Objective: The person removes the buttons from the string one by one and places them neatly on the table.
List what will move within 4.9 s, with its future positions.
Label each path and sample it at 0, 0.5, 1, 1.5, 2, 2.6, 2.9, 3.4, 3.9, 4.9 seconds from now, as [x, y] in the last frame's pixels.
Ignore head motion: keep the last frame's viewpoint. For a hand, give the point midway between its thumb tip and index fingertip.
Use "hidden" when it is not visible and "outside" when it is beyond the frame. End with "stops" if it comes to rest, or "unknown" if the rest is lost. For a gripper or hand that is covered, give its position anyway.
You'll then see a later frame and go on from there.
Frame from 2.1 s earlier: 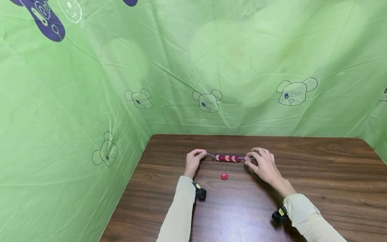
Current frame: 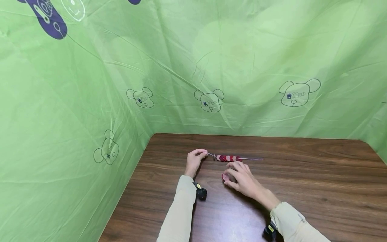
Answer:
light pink button: [226, 177] [225, 181] [224, 184] stops
right hand: [224, 181] [223, 185] [222, 187] [222, 187] [221, 185] [229, 172] [234, 167] [239, 162] stops

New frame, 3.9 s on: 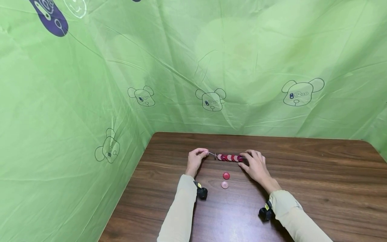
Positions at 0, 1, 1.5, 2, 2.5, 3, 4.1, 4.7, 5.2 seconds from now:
dark magenta button: [241, 159] [240, 158] [242, 158] [244, 158] [247, 158] [250, 158] [256, 158] [259, 158] [261, 157]
right hand: [240, 160] [239, 160] [241, 159] [243, 160] [246, 160] [249, 160] [255, 159] [258, 159] [260, 159]

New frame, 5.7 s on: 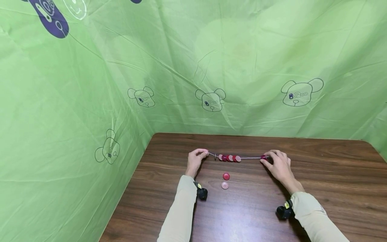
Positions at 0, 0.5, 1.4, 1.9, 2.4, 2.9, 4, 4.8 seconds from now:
dark magenta button: [264, 157] [266, 157] [270, 157] [271, 156] [264, 156] [256, 156] [241, 163] [236, 171]
right hand: [264, 159] [266, 158] [271, 157] [272, 157] [263, 157] [255, 158] [240, 165] [234, 173]

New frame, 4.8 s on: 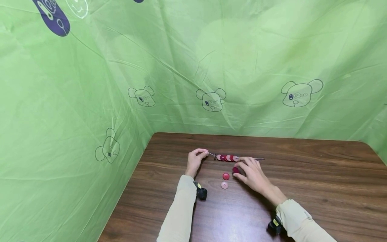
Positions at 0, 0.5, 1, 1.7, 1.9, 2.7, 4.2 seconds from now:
right hand: [234, 172] [233, 178] [233, 178] [232, 178] [232, 178] [233, 179] [235, 161]

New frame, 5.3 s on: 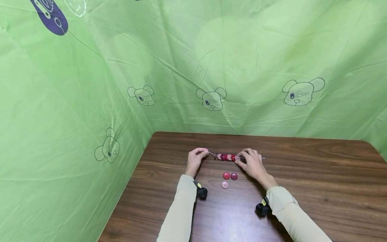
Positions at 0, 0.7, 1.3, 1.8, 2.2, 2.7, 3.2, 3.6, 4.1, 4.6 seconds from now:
light pink button: [238, 158] [241, 158] [245, 157] [247, 158] [249, 158] [252, 157] [254, 157] [256, 157] [259, 157] [262, 156]
right hand: [237, 160] [240, 159] [243, 159] [247, 159] [249, 159] [252, 159] [254, 159] [257, 159] [259, 158] [262, 158]

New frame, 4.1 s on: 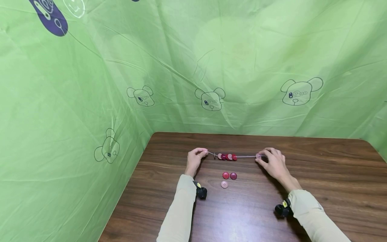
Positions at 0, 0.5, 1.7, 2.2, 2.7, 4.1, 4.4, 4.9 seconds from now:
light pink button: [258, 157] [261, 156] [265, 156] [267, 156] [268, 156] [267, 157] [262, 158] [254, 162]
right hand: [258, 158] [261, 158] [265, 157] [267, 157] [268, 158] [266, 158] [262, 159] [254, 164]

